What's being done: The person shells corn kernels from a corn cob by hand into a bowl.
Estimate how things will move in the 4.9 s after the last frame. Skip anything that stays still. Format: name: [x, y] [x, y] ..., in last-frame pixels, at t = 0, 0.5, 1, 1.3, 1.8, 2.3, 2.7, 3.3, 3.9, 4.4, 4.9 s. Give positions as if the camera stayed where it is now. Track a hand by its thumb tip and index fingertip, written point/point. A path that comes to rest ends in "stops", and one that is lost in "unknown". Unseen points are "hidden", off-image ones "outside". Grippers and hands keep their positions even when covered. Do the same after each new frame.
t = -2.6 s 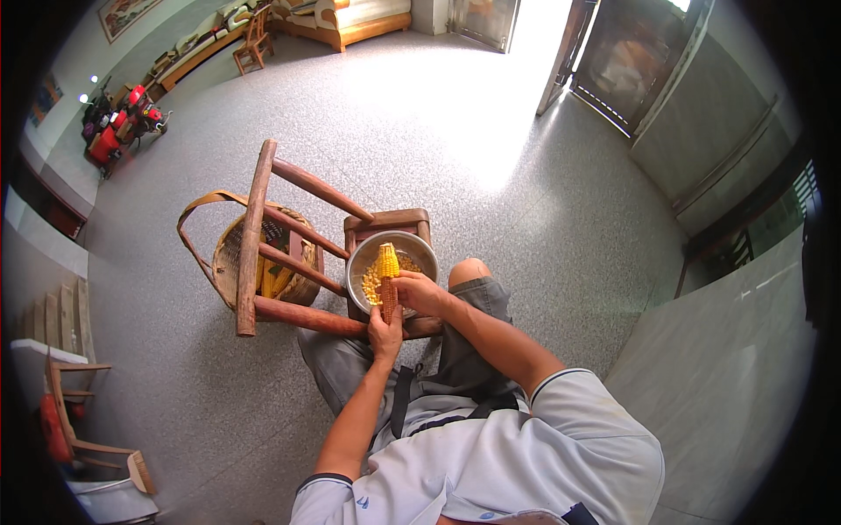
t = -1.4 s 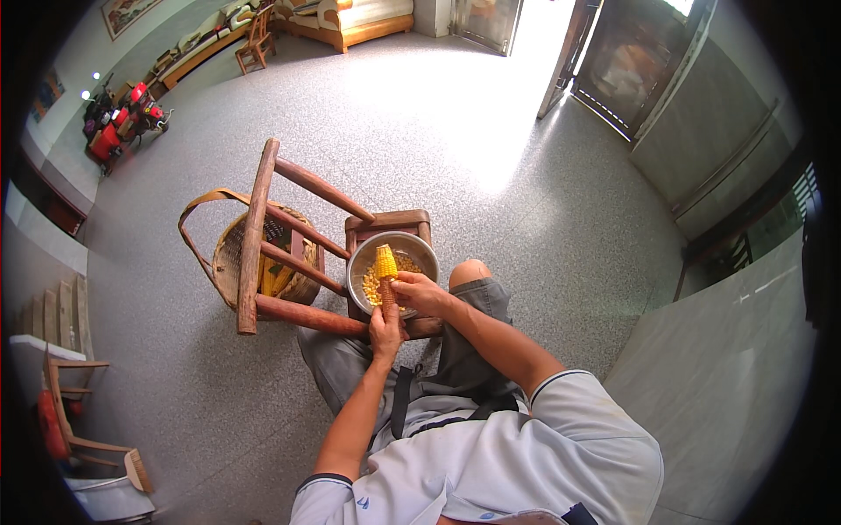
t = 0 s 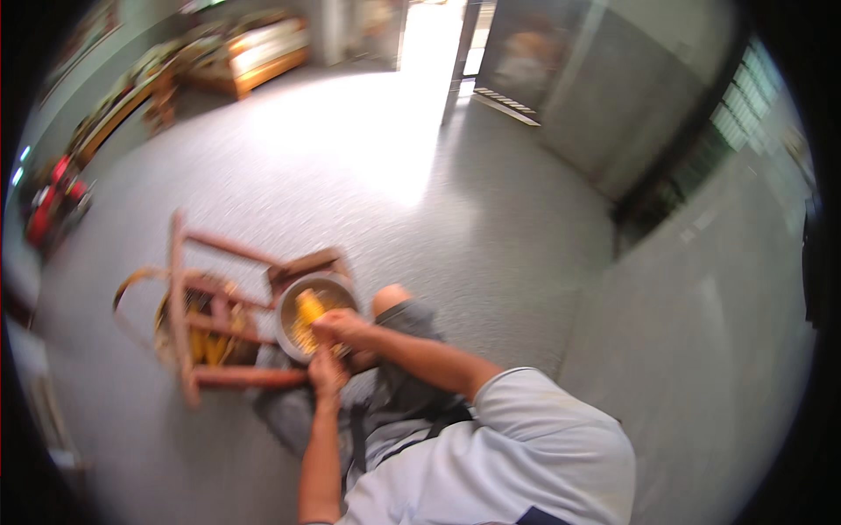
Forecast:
partly shelled corn cob: [321, 331] [314, 339] [318, 339] [317, 342] [320, 343] [324, 344] [340, 324] [336, 329] [331, 332] [336, 334] [337, 337]
left hand: [318, 350]/[332, 352] [310, 350]/[325, 351] [310, 353]/[326, 356] [311, 351]/[332, 352] [314, 350]/[335, 352] [319, 352]/[341, 352] [318, 418]/[308, 410] [293, 448]/[298, 443] [298, 483]/[294, 479] [342, 474]/[336, 455] [343, 472]/[337, 455]
right hand: [314, 324]/[315, 332] [311, 327]/[308, 335] [318, 326]/[311, 334] [322, 328]/[313, 327] [323, 326]/[316, 329] [318, 329]/[311, 332] [326, 312]/[322, 311] [326, 318]/[325, 327] [315, 330]/[317, 322] [325, 318]/[321, 321] [323, 329]/[319, 325]

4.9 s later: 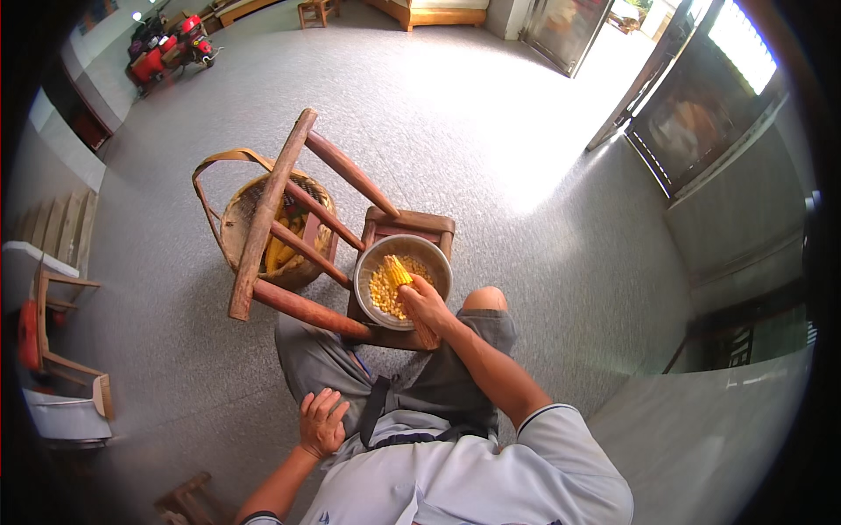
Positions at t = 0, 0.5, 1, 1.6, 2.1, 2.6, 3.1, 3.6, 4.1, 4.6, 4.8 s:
partly shelled corn cob: [411, 302] [393, 294] [402, 294] [403, 289] [386, 279] [397, 296] [407, 293] [410, 286] [419, 290] stops
left hand: [340, 424]/[346, 406] [336, 423]/[336, 404] [348, 410]/[353, 394] [373, 391]/[379, 381] [385, 394]/[392, 385] [349, 407]/[349, 394] [336, 421]/[345, 407] [334, 420]/[343, 407] [343, 414]/[351, 399] stops
right hand: [403, 288]/[400, 281] [384, 289]/[388, 270] [392, 286]/[398, 271] [400, 276]/[396, 270] [381, 283]/[381, 277] [383, 288]/[386, 278] [400, 285]/[411, 266] [400, 280]/[407, 268] [416, 267]/[410, 273] [412, 272]/[412, 269] [411, 272]/[415, 267]

